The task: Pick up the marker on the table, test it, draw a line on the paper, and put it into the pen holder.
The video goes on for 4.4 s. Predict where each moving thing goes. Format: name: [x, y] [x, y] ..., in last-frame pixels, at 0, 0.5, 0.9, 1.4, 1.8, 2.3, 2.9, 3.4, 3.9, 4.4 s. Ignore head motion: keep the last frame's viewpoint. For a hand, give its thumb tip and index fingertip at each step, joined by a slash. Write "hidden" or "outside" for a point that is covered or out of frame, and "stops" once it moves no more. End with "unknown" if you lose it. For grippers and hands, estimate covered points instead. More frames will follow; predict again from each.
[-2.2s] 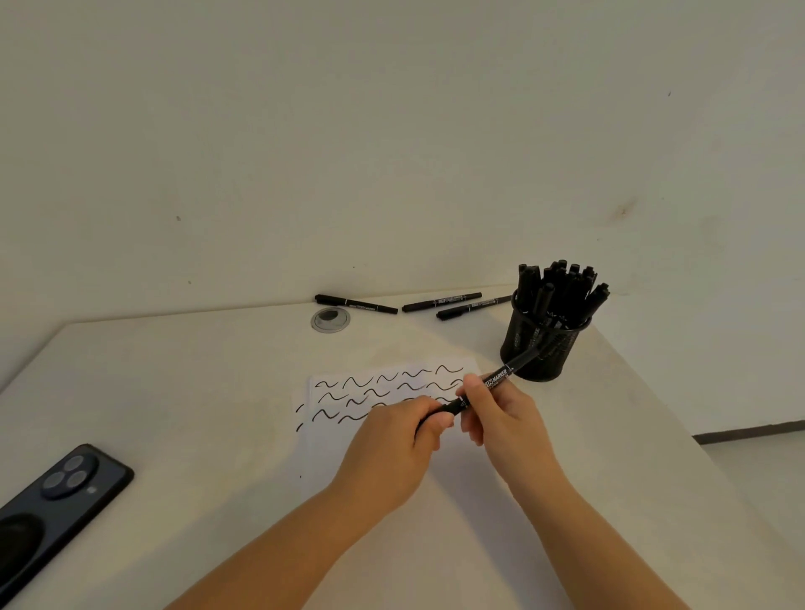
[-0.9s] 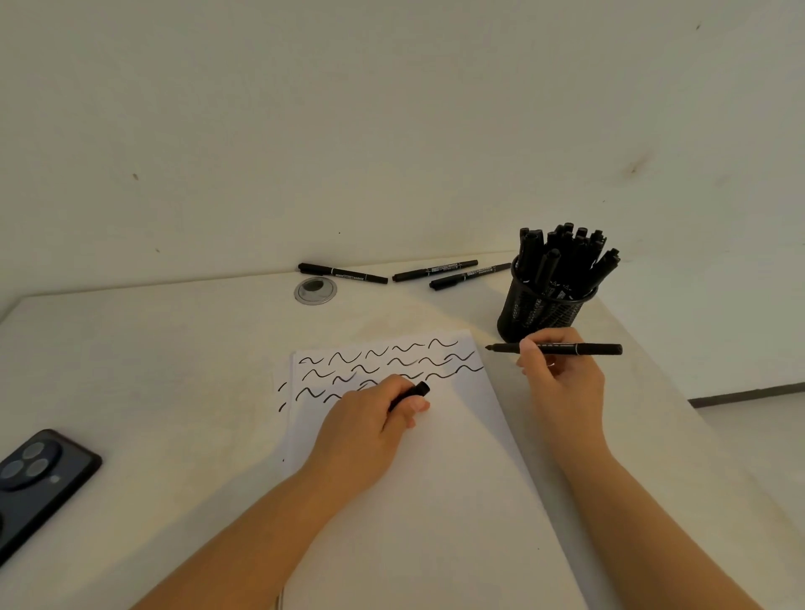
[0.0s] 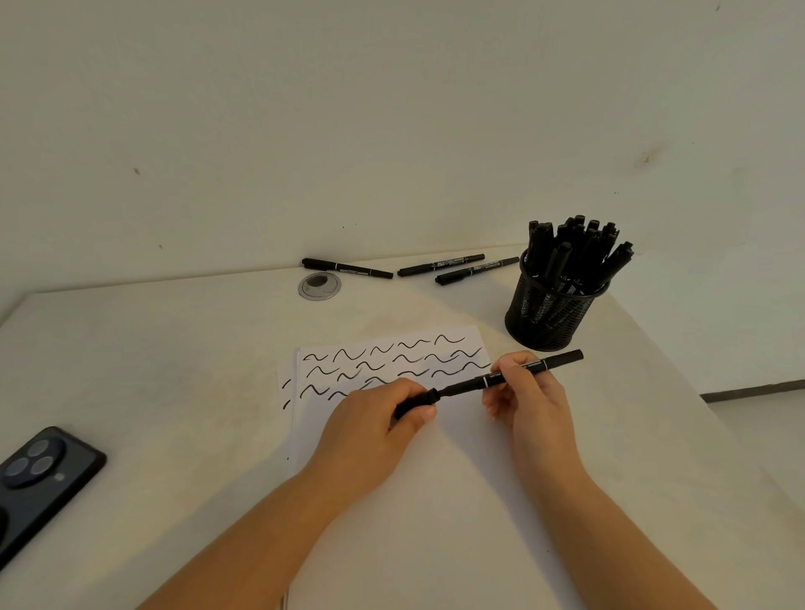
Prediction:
black marker pen: [509, 375] [473, 387] [466, 394] [467, 380] [464, 377] [558, 288] [635, 240] [575, 279] hidden hidden
black marker pen: [477, 269] [477, 269] [477, 269] [477, 269] [477, 269] [477, 269] [470, 268] [467, 273] [435, 262] [411, 343]
left hand: [432, 409]/[434, 407] [429, 404]/[430, 413] [424, 409]/[425, 429] [404, 382]/[411, 384] [420, 350]/[422, 359] [481, 260]/[482, 268] [460, 276]/[456, 262] [450, 274]/[442, 272] [408, 290]/[415, 287] [355, 408]/[373, 424]
right hand: [501, 359]/[495, 373] [455, 379]/[458, 391] [445, 396]/[451, 399] [459, 382]/[453, 381] [477, 388]/[480, 385] [540, 299]/[540, 288] [620, 231]/[663, 204] [564, 276]/[570, 246] [519, 280]/[512, 284] [373, 353]/[354, 388]

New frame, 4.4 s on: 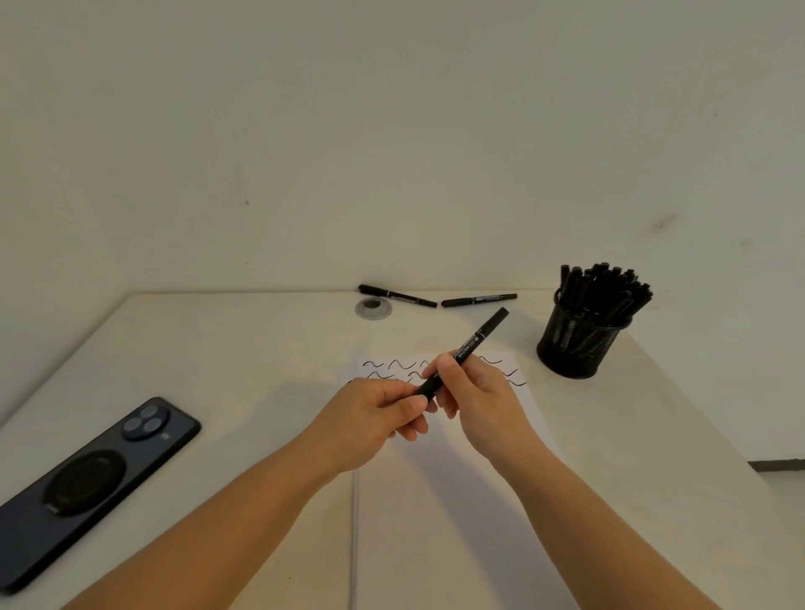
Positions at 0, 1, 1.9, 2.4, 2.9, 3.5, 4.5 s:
black marker pen: [464, 352] [427, 387] [438, 386] [416, 397] [401, 412] [376, 403] [611, 277]
left hand: [422, 395]/[438, 407] [361, 430]/[367, 432] [355, 428]/[362, 430] [353, 428]/[363, 432] [340, 411]/[345, 444] [323, 391]/[326, 411] [472, 297]/[466, 295]
right hand: [440, 351]/[424, 377] [396, 396]/[391, 398] [405, 384]/[406, 398] [392, 396]/[393, 401] [364, 420]/[371, 419] [375, 407]/[372, 398] [608, 255]/[625, 237]

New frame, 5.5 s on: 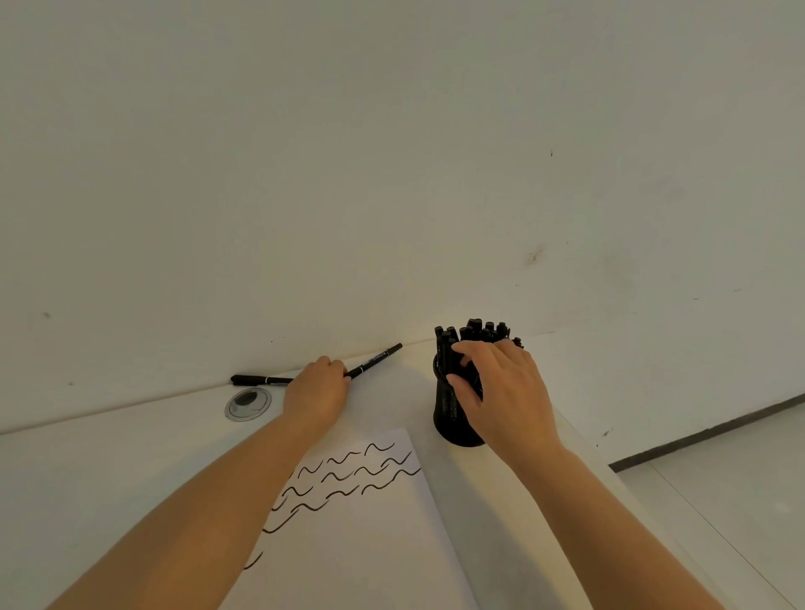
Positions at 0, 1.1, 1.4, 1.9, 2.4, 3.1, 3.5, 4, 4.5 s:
black marker pen: [365, 366] [390, 426] [327, 479] [331, 497] [352, 483] [300, 517] [288, 539] [287, 541] [259, 518]
left hand: [346, 368]/[340, 370] [231, 581]/[243, 577] [206, 532]/[222, 523] [208, 533]/[226, 527] [225, 544]/[238, 528] [235, 558]/[250, 546] [221, 579]/[237, 591] [228, 573]/[237, 601] [200, 526]/[196, 553]
right hand: [456, 379]/[462, 353] [362, 416]/[341, 445] [296, 489]/[291, 499] [305, 512]/[297, 523] [327, 481]/[317, 503] [277, 526]/[272, 528] [256, 557]/[248, 556] [241, 567]/[244, 561] [301, 493]/[291, 510]

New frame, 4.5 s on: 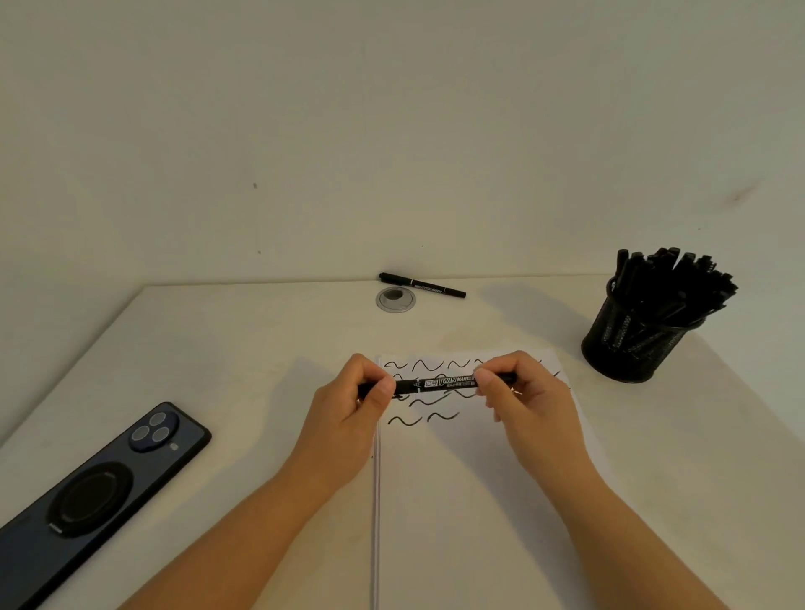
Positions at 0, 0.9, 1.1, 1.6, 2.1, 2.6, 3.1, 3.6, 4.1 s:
black marker pen: [436, 384] [689, 257] [712, 242] [697, 261] [647, 299] hidden hidden hidden hidden
black marker pen: [423, 285] [427, 288] [429, 289] [465, 279] [506, 307] [527, 341] [548, 364] [553, 379] [570, 371]
left hand: [386, 378]/[387, 396] [425, 290]/[434, 277] [435, 286]/[430, 282] [471, 275]/[468, 273] [505, 306]/[512, 304] [532, 340]/[551, 342] [513, 379]/[537, 381] [513, 402]/[511, 397] [404, 396]/[406, 396]
right hand: [475, 373]/[473, 382] [662, 253]/[689, 218] [679, 241]/[782, 135] [676, 249]/[732, 182] [638, 308]/[655, 279] [634, 307]/[628, 299] [599, 332]/[577, 341] [535, 361]/[517, 387] [532, 362]/[534, 380]

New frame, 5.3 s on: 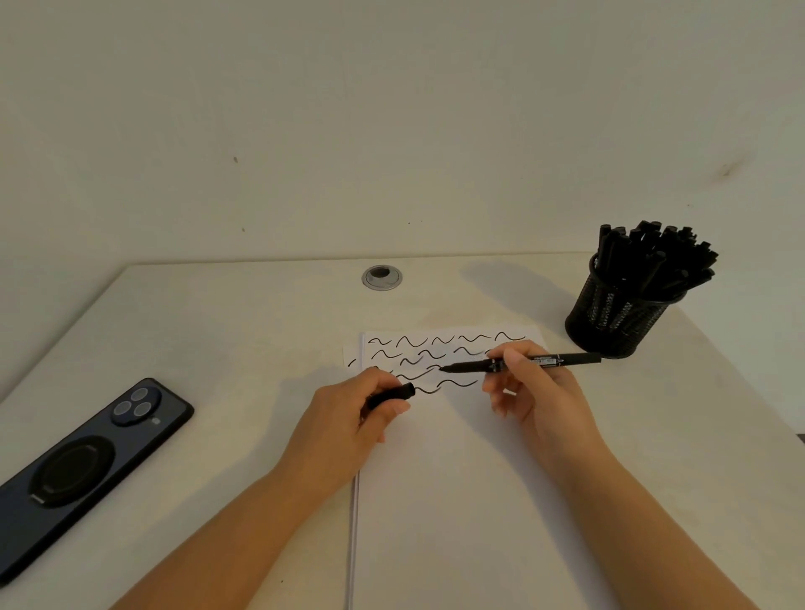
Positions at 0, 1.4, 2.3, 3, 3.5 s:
black marker pen: [521, 362] [470, 390] [610, 332] [731, 258] [667, 267]
left hand: [403, 400]/[407, 395] [420, 403]/[421, 425] [609, 325]/[600, 309] [643, 329]/[608, 249] [650, 327]/[601, 254]
right hand: [500, 355]/[488, 360] [457, 399]/[462, 397] [594, 347]/[593, 337] [712, 259]/[770, 200] [670, 277]/[669, 225]

